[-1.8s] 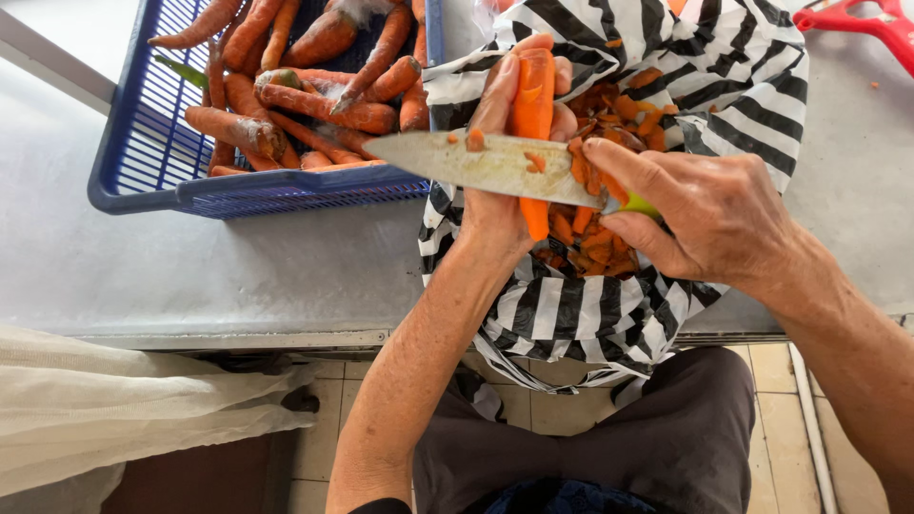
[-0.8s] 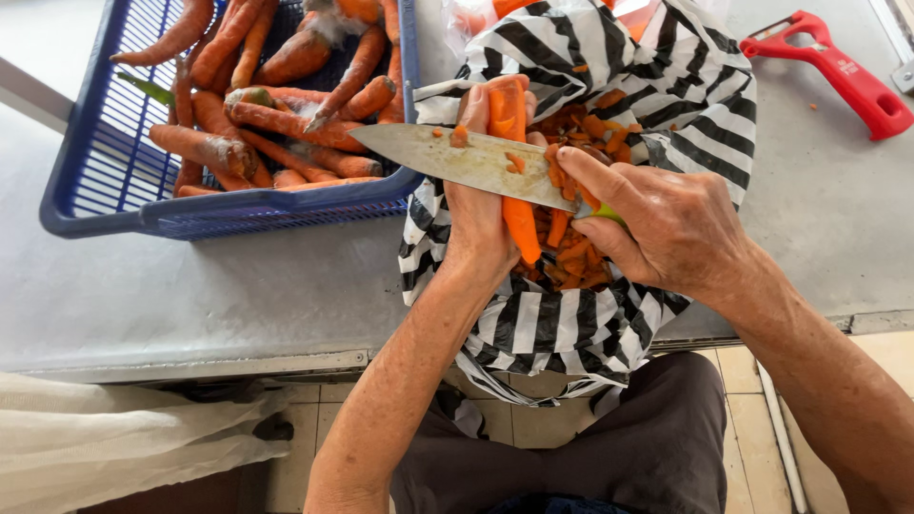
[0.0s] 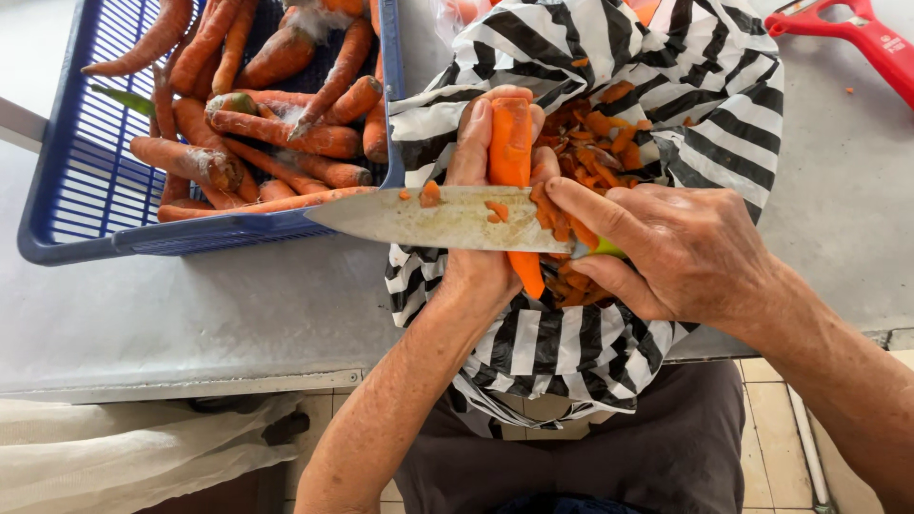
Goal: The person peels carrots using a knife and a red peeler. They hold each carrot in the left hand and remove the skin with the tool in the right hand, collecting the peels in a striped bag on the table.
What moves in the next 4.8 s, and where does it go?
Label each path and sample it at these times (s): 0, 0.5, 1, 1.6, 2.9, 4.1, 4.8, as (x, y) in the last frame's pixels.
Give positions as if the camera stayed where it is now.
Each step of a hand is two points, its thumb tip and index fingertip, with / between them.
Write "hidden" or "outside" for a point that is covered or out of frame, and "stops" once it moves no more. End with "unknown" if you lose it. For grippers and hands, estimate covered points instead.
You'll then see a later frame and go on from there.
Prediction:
kitchen knife with green and grey handle: (521, 221) (528, 190) (531, 169) (538, 147) (517, 188) (532, 169) (607, 116)
short peeled carrot: (514, 188) (501, 185) (536, 208) (554, 212) (522, 206) (525, 204) (563, 191)
left hand: (473, 118)/(520, 111) (457, 106)/(495, 113) (498, 132)/(539, 128) (539, 145)/(562, 135) (486, 130)/(525, 124) (489, 122)/(529, 118) (539, 175)/(561, 151)
right hand: (574, 265)/(565, 183) (579, 241)/(578, 157) (586, 233)/(583, 145) (594, 216)/(594, 133) (566, 242)/(568, 165) (579, 229)/(579, 149) (638, 184)/(632, 74)

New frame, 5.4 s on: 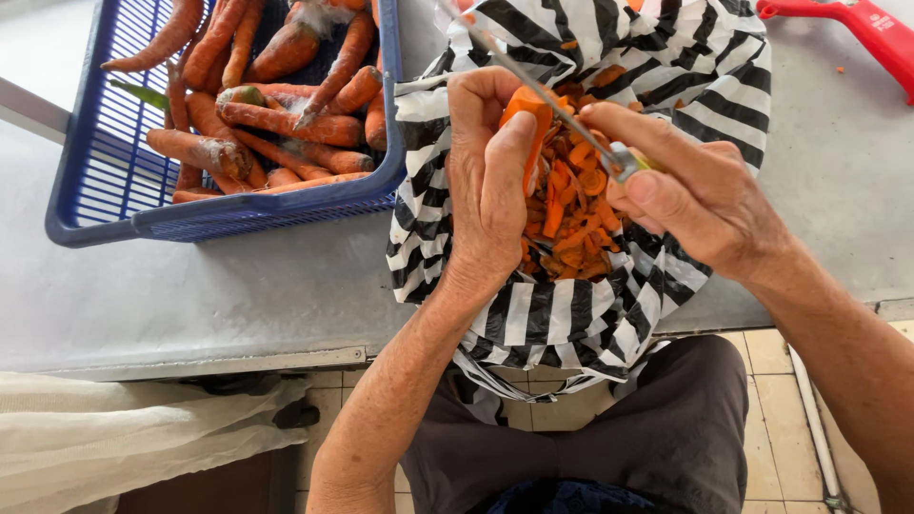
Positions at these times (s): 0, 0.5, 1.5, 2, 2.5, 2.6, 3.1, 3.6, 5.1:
kitchen knife with green and grey handle: (578, 128) (553, 166) (619, 100) (557, 146) (552, 147) (556, 148) (562, 139) (557, 135) (735, 181)
short peeled carrot: (527, 131) (521, 152) (549, 173) (485, 174) hidden hidden hidden hidden hidden
left hand: (512, 114)/(520, 102) (495, 143)/(527, 118) (528, 162)/(556, 149) (461, 102)/(534, 117) outside outside outside outside (510, 160)/(502, 76)
right hand: (636, 180)/(596, 121) (616, 226)/(596, 144) (682, 148)/(626, 85) (587, 186)/(581, 121) (588, 188)/(579, 116) (589, 186)/(580, 115) (593, 176)/(585, 105) (590, 179)/(584, 98) (754, 222)/(774, 138)

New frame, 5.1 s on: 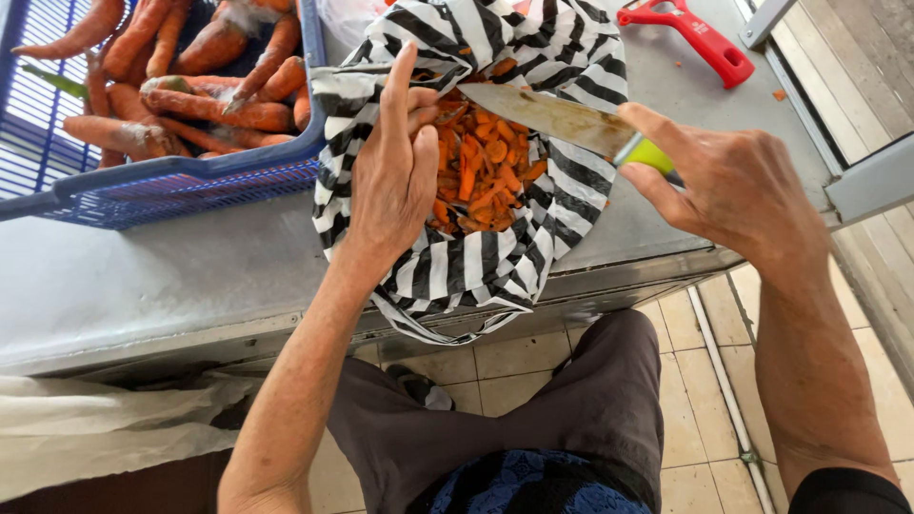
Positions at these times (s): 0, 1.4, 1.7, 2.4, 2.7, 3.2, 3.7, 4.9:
kitchen knife with green and grey handle: (600, 134) (637, 57) (653, 94) stops
left hand: (427, 130)/(411, 54) (563, 249)/(565, 209) (541, 214)/(539, 200) (528, 218)/(520, 209) (525, 209)/(512, 202) (506, 200)/(500, 187) unknown
right hand: (621, 170)/(624, 103) (655, 80)/(662, 49) (721, 183)/(717, 177) (640, 261)/(637, 237) (644, 262)/(637, 238) (646, 263)/(638, 237) (640, 265)/(632, 242) (630, 260)/(629, 241)

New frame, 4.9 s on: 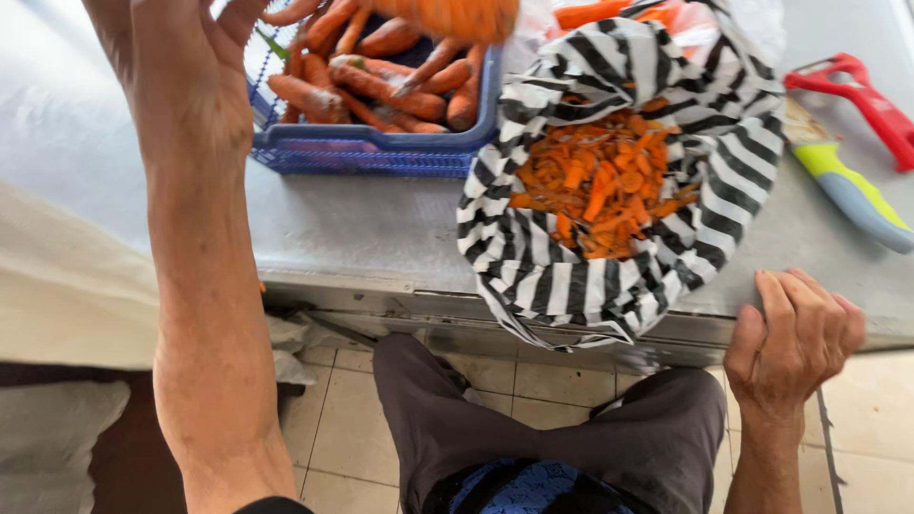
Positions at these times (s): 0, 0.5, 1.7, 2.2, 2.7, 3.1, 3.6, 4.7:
long thick carrot: (428, 9) (627, 174) (587, 67) (570, 62) (600, 74) (593, 61) (538, 50) (554, 70)
red peeler: (865, 97) (865, 97) outside (730, 43) (661, 111) (651, 175) (647, 216) (640, 204)
left hand: outside (566, 101)/(569, 52) (593, 34)/(606, 33) (575, 22)/(597, 12) (587, 15)/(617, 5) (578, 17)/outside outside outside/(533, 1)
right hand: (759, 305)/(760, 286) (716, 283)/(753, 197) outside (736, 88)/(754, 18) (675, 136)/(678, 82) (665, 202)/(669, 151) (676, 239)/(668, 190) (660, 238)/(663, 189)

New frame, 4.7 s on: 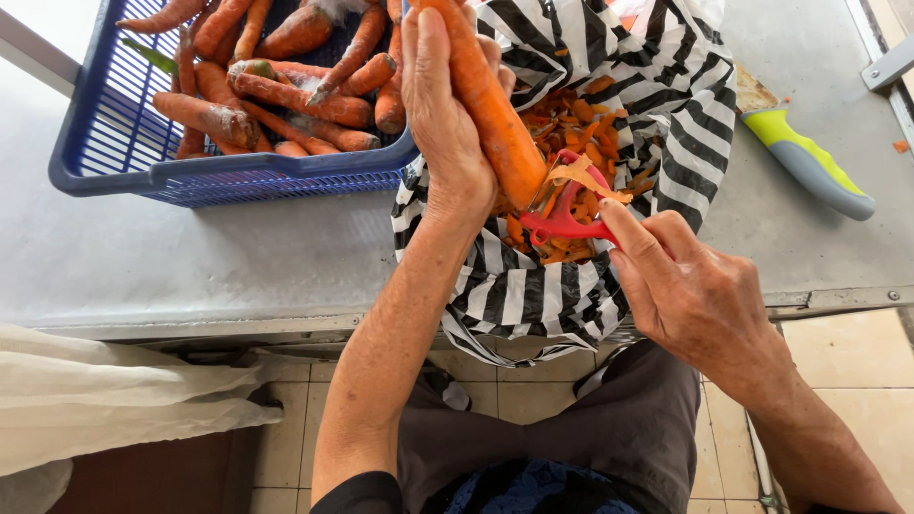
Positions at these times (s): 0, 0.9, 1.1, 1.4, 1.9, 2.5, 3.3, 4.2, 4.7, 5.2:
long thick carrot: (481, 91) (510, 93) (468, 84) (442, 86) (506, 109) (448, 99) (462, 104) (469, 102) (475, 106) (478, 98)
red peeler: (593, 221) (562, 144) (568, 211) (599, 225) (570, 129) (600, 225) (566, 216) (585, 240) (581, 234) (572, 224)
left hand: (419, 20)/(448, 17) (475, 26)/outside (422, 19)/(460, 17) outside/(411, 17) (474, 20)/(509, 30) (375, 11)/(416, 26) (408, 19)/(447, 42) (404, 15)/(426, 24) (423, 23)/(439, 15) (431, 12)/(447, 13)
right hand: (616, 259)/(613, 209) (589, 191)/(590, 135) (589, 243)/(588, 195) (615, 261)/(613, 212) (591, 171)/(590, 115) (619, 258)/(615, 208) (583, 245)/(581, 194) (598, 262)/(598, 223) (608, 252)/(604, 214) (592, 242)/(589, 202)

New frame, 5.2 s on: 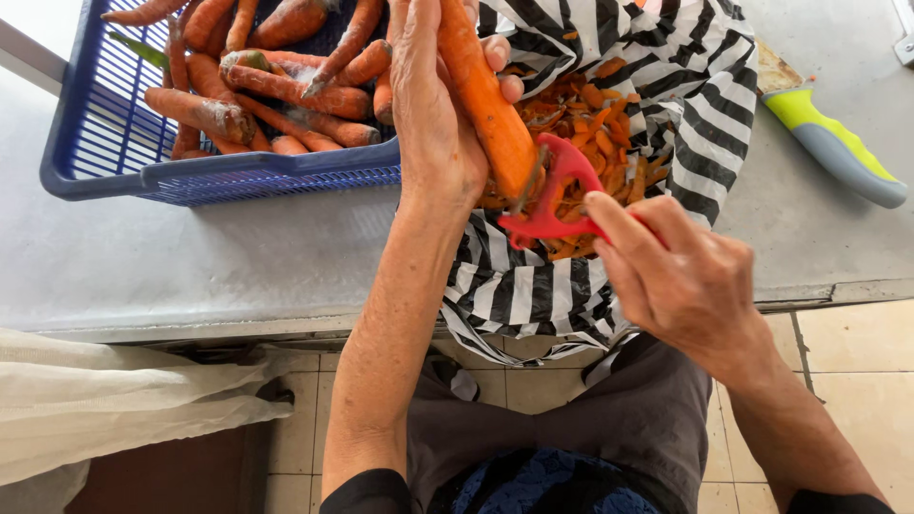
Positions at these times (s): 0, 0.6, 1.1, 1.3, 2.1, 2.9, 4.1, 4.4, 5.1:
long thick carrot: (476, 83) (425, 89) (424, 83) (368, 76) (399, 77) (452, 101) (477, 86) (442, 80) (489, 93)
red peeler: (578, 214) (596, 221) (574, 217) (587, 213) (644, 193) (601, 99) (559, 146) (577, 203) (553, 131)
left hand: outside (327, 4)/(377, 17) (330, 12)/(369, 2) outside outside/(352, 0) outside (424, 8)/outside (371, 7)/outside (436, 7)/(488, 3)
right hand: (600, 233)/(596, 191) (610, 243)/(615, 203) (585, 240)/(578, 206) (604, 241)/(598, 203) (633, 215)/(651, 171) (642, 140)/(630, 79) (578, 178)/(572, 121) (600, 234)/(592, 184) (584, 177)/(581, 121)

